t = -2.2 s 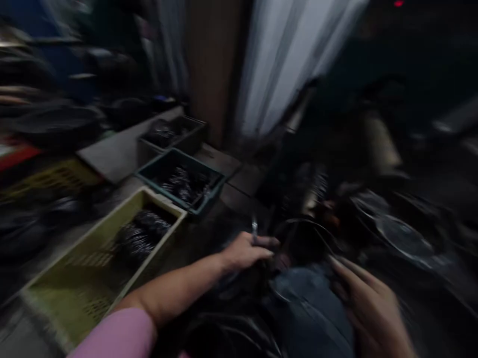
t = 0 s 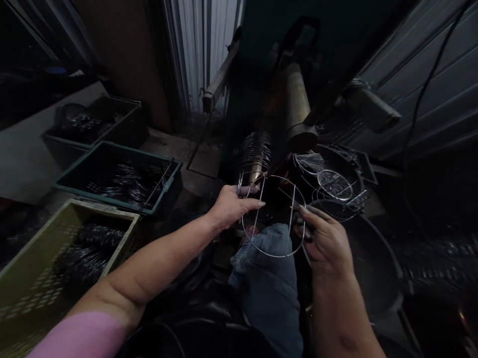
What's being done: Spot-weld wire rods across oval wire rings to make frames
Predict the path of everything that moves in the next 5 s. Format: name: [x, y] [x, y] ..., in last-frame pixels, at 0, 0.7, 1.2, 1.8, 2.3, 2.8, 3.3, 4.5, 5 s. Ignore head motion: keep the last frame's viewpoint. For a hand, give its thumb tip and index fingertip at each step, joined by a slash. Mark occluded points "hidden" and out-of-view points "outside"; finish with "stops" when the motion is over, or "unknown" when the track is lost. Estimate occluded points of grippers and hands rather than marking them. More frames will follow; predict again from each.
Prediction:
oval wire ring frame: [273, 216] [254, 204] hidden hidden hidden hidden hidden hidden hidden
oval wire ring frame: hidden hidden [215, 253] [250, 242] [265, 238] [274, 226] [275, 220] [274, 249] [277, 254]
bunch of plain wire rings: [240, 186] [202, 206] [182, 229] [211, 231] [219, 222] [228, 209] [229, 205] [234, 229] [237, 233]
left hand: [266, 203]/[260, 191] [216, 210]/[216, 198] [202, 236]/[210, 220] [228, 249]/[232, 232] [239, 245]/[244, 226] [249, 230]/[252, 212] [250, 223]/[254, 207] [255, 251]/[255, 231] [258, 258]/[257, 236]
right hand: [300, 209]/[303, 209] [280, 196]/[284, 198] [237, 243]/[235, 242] [268, 285]/[265, 258] [245, 275]/[236, 251] [252, 258]/[246, 237] [255, 251]/[247, 233] unknown

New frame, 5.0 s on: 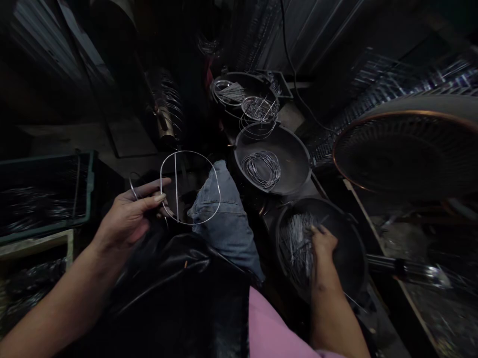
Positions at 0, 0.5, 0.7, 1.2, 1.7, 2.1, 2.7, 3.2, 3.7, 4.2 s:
oval wire ring frame: [190, 187] [170, 190] [155, 189] [148, 184] [148, 181] [144, 168] [140, 159] [121, 145] [152, 194] [156, 172]
bunch of plain wire rings: [134, 187] [107, 199] [90, 201] [83, 198] [77, 193] [72, 179] [72, 171] [93, 205] [91, 203] [92, 177]
bunch of straight wire rods: [310, 229] [201, 208] [177, 208] [121, 174] [84, 179] [76, 162] [76, 151] [52, 162] [91, 158] [130, 124]
left hand: [166, 198]/[168, 181] [143, 203]/[148, 185] [128, 203]/[133, 187] [117, 200]/[125, 184] [109, 196]/[119, 179] [107, 182]/[115, 166] [106, 171]/[116, 157] [116, 195]/[128, 185] [118, 201]/[131, 188] [125, 176]/[133, 166]
right hand: [312, 220]/[315, 222] [256, 192]/[262, 180] [225, 203]/[222, 195] [184, 215]/[166, 194] [176, 207]/[161, 198] [175, 194]/[161, 184] [170, 184]/[157, 175] [106, 174]/[99, 174] [164, 171]/[173, 178] [158, 148]/[172, 154]

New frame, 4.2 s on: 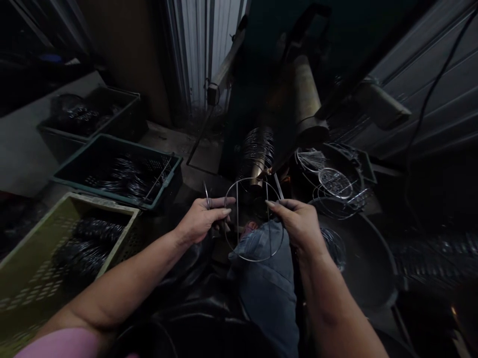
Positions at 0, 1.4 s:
oval wire ring frame: [255, 219] [279, 213]
bunch of plain wire rings: [207, 198] [241, 179]
bunch of straight wire rods: [279, 189] [301, 194]
left hand: [232, 211]/[234, 201] [259, 194]/[266, 188]
right hand: [268, 202]/[272, 208] [303, 206]/[303, 209]

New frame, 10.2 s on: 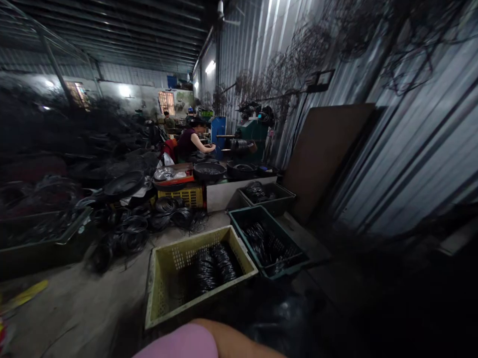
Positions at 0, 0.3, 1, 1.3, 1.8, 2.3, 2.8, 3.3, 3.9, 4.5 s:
bunch of plain wire rings: hidden hidden outside outside outside outside outside outside [410, 348] [406, 339]

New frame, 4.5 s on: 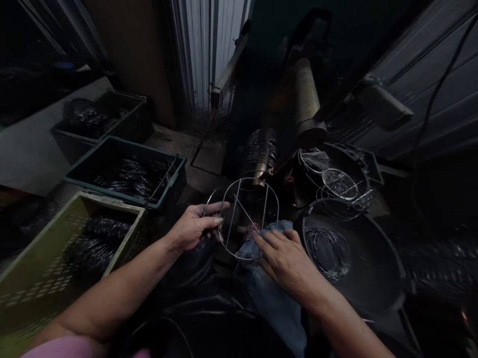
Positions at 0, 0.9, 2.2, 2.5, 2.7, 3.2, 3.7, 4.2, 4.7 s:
oval wire ring frame: [249, 219] [253, 206] [242, 231] [239, 237] [257, 243] [256, 224] [263, 209] [269, 216] [285, 216]
bunch of plain wire rings: [207, 204] [212, 192] hidden hidden [213, 210] [213, 192] [218, 178] [229, 177] [243, 175]
few straight wire rods: [247, 214] [253, 203] [248, 185] [247, 180] [286, 203] [281, 188] [282, 177] [291, 188] [306, 185]
left hand: [223, 219]/[228, 205] [228, 206]/[232, 193] unknown
right hand: [262, 251]/[252, 235] [267, 239]/[257, 221] unknown

